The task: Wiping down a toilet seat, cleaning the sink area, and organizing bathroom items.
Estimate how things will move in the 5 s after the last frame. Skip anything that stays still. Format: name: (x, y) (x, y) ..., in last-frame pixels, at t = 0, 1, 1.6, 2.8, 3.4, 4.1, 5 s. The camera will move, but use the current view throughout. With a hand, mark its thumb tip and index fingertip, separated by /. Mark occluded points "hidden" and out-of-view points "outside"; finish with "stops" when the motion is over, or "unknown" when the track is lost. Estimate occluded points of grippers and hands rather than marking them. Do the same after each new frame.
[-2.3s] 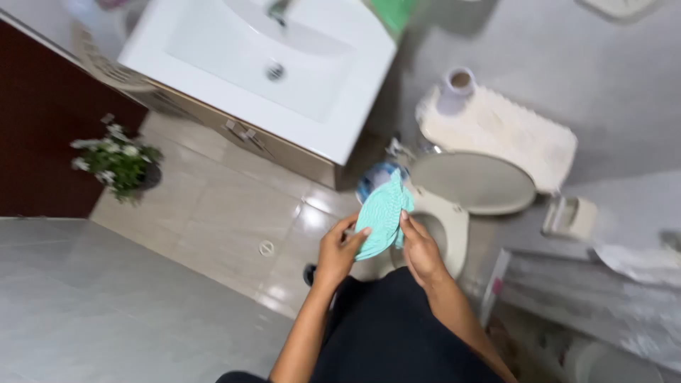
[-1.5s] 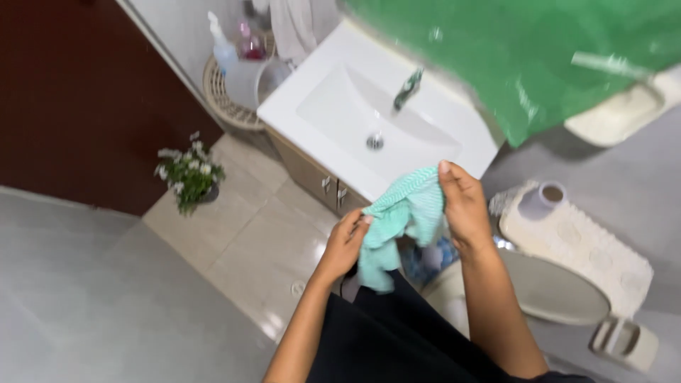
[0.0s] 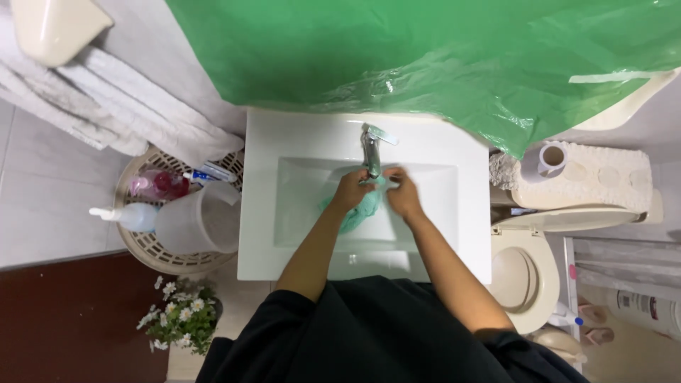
mint green cleaning cloth: (364, 204) (379, 197) (375, 193) (370, 195) (372, 191) (365, 191) (373, 197)
left hand: (378, 189)/(373, 181) (375, 187)/(373, 185) (360, 179)/(356, 164) (366, 210)/(371, 174) (361, 183)/(366, 178) (363, 190)/(367, 193) (367, 187)/(364, 191)
right hand: (391, 192)/(386, 175) (391, 198)/(384, 175) (383, 186)/(380, 179) (380, 184)/(378, 187) (386, 177)/(380, 184) (381, 180)/(380, 179) (388, 176)/(371, 182)

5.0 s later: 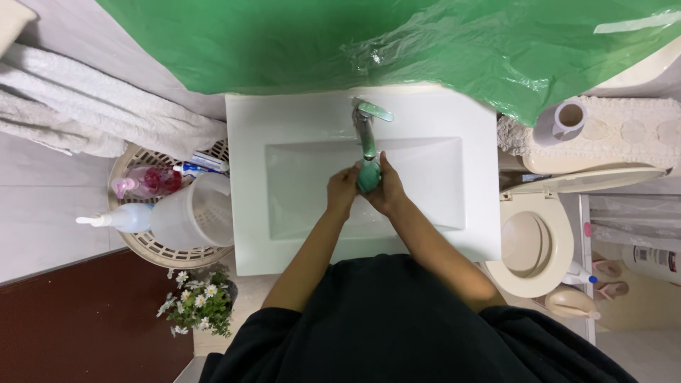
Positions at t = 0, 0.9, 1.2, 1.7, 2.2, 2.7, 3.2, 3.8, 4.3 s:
mint green cleaning cloth: (368, 176) (412, 203) (414, 209) (414, 208) (412, 194) (407, 187) (408, 196) (405, 190) (404, 179)
left hand: (361, 165)/(359, 169) (355, 210)/(353, 209) (352, 214)/(352, 212) (352, 217)/(352, 214) (351, 215)/(353, 213) (350, 214)/(352, 212) (350, 214)/(352, 212) (350, 215)/(352, 213) (356, 212)/(356, 210)
right hand: (383, 152)/(365, 160) (416, 185)/(408, 185) (415, 192)/(413, 197) (404, 201)/(401, 185) (398, 185)/(396, 185) (398, 182)/(397, 198) (397, 196)/(393, 189) (405, 174)/(399, 194) (401, 180)/(399, 198)

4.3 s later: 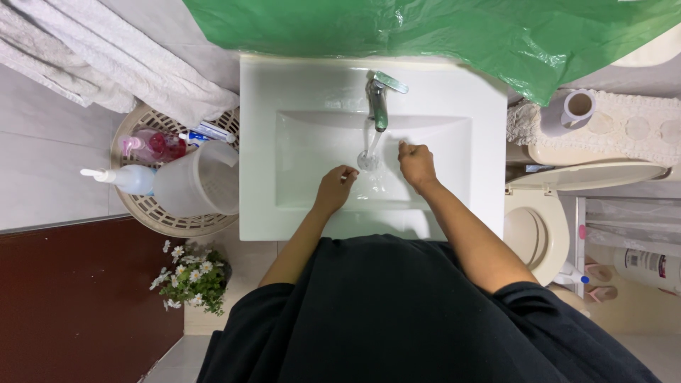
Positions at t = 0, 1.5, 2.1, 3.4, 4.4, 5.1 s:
mint green cleaning cloth: (406, 146) (400, 146) (409, 150) (404, 140) (404, 118) (392, 163)
chrome faucet lever: (389, 82) (384, 70) (377, 71) stops
left hand: (356, 174)/(356, 174) (383, 104)/(386, 91) (400, 101)/(399, 89) (361, 138)/(363, 119) (358, 139)/(362, 134) (364, 177)/(360, 165)
right hand: (403, 147)/(399, 165) (398, 159)/(400, 144) (397, 145)/(395, 145) (395, 130)/(395, 156) (385, 121)/(390, 129) (387, 165)/(385, 159)

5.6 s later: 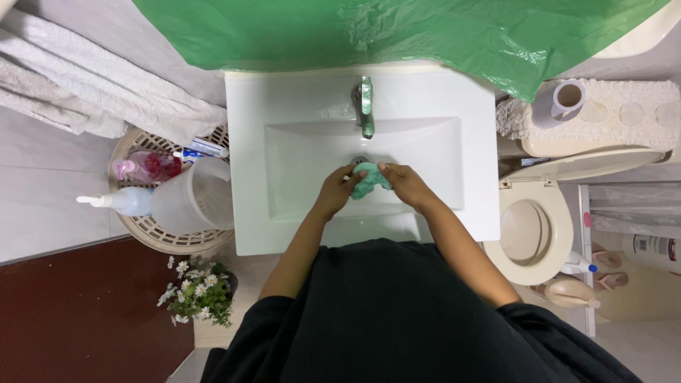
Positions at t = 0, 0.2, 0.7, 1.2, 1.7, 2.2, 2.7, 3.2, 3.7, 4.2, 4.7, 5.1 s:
mint green cleaning cloth: (368, 179) (366, 179) (368, 175) (380, 165) (365, 170) (367, 152) (358, 151) (377, 143) (373, 147) (378, 154) (383, 142) (393, 138)
left hand: (365, 172)/(361, 171) (358, 168)/(356, 174) (359, 151)/(356, 163) (344, 154)/(345, 146) (350, 151)/(345, 135) (329, 144)/(324, 141) (359, 141)/(349, 127) (364, 148)/(333, 118) (370, 137)/(366, 115) (383, 137)/(381, 121) (370, 123)/(376, 114) (365, 128)/(370, 119)
right hand: (380, 165)/(374, 176) (381, 176)/(377, 175) (384, 163)/(385, 173) (400, 148)/(402, 156) (378, 171)/(379, 166) (412, 146)/(412, 146) (376, 160)/(382, 159) (395, 143)/(413, 122) (395, 163)/(405, 149) (396, 153)/(391, 154) (389, 149)/(410, 113) (411, 150)/(426, 99)

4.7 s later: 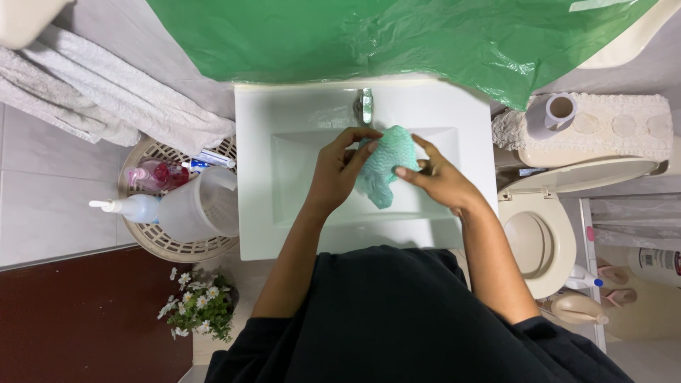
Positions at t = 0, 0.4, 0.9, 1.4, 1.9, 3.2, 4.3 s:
mint green cleaning cloth: (386, 162) (395, 158) (387, 162) (382, 165) (388, 159) (376, 158) (357, 94)
left hand: (373, 144)/(379, 137) (369, 149)/(374, 141) (368, 150)/(373, 129) (372, 155)/(369, 128) (366, 172)/(370, 150) (358, 165)/(356, 144) (359, 187)/(363, 178)
right hand: (392, 169)/(411, 135) (413, 170)/(426, 123) (402, 170)/(422, 132) (403, 167)/(413, 136) (413, 165)/(418, 152) (417, 175)/(419, 166) (350, 115)/(354, 89)

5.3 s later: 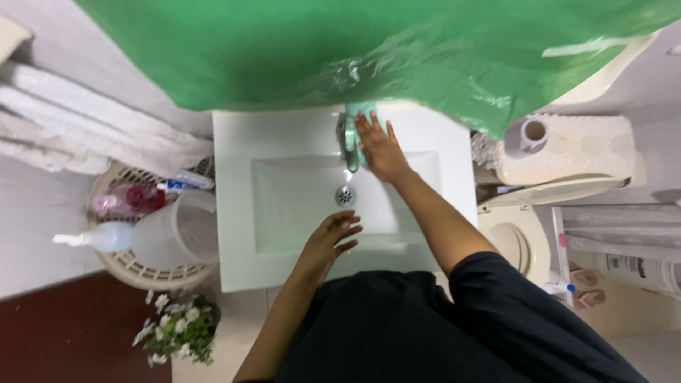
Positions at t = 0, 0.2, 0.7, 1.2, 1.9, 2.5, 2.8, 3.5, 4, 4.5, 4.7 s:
mint green cleaning cloth: (363, 119) (361, 126) (473, 150) (436, 228) (261, 262) (225, 155) (304, 116) (223, 126) (236, 253) (274, 262) (270, 272)
left hand: (347, 222)/(352, 213) (349, 227)/(354, 216) (355, 240)/(359, 227) (369, 250)/(372, 237) (331, 296)/(326, 280) (247, 280)/(250, 266) (238, 252)/(244, 239) (233, 260)/(239, 248) (225, 252)/(235, 242) (233, 264)/(242, 256) (256, 280)/(254, 263)
right hand: (360, 145)/(355, 119) (356, 146)/(358, 120) (465, 157)/(480, 143) (443, 259)/(433, 231) (287, 282)/(258, 272) (221, 186)/(218, 155) (284, 132)/(310, 118) (202, 161)/(208, 123) (240, 292)/(253, 282) (275, 293)/(256, 283) (279, 298)/(262, 283)

